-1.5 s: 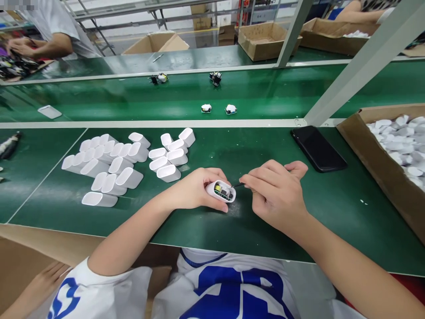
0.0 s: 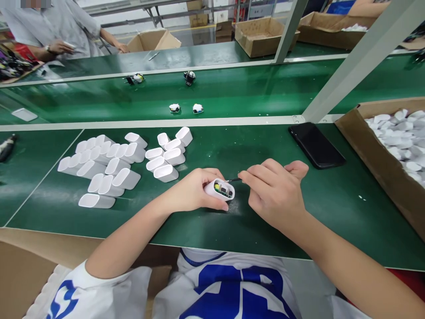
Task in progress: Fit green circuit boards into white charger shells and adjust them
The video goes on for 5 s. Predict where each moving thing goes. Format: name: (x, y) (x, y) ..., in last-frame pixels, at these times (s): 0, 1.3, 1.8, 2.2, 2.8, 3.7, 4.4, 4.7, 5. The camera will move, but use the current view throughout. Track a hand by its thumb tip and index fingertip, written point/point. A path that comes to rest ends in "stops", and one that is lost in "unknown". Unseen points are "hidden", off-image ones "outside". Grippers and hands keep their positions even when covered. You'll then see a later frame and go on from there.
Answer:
white charger shell with circuit board: (220, 190) (218, 190) (218, 193) (218, 196) (219, 185) (218, 181) (219, 181) (212, 170) (187, 111)
black tweezers: (238, 180) (237, 182) (236, 184) (233, 185) (242, 181) (258, 168) (255, 223) (281, 194) (215, 183)
left hand: (231, 211)/(224, 198) (228, 212)/(217, 199) (226, 216)/(213, 201) (226, 220)/(212, 204) (230, 198)/(231, 185) (228, 191)/(229, 176) (230, 192)/(230, 180) (224, 185)/(222, 168) (196, 117)/(189, 107)
right hand: (263, 178)/(245, 181) (264, 180)/(246, 183) (262, 182)/(245, 185) (260, 181)/(246, 188) (258, 179)/(244, 183) (260, 166)/(247, 168) (243, 207)/(236, 211) (261, 185)/(255, 184) (229, 189)/(216, 180)

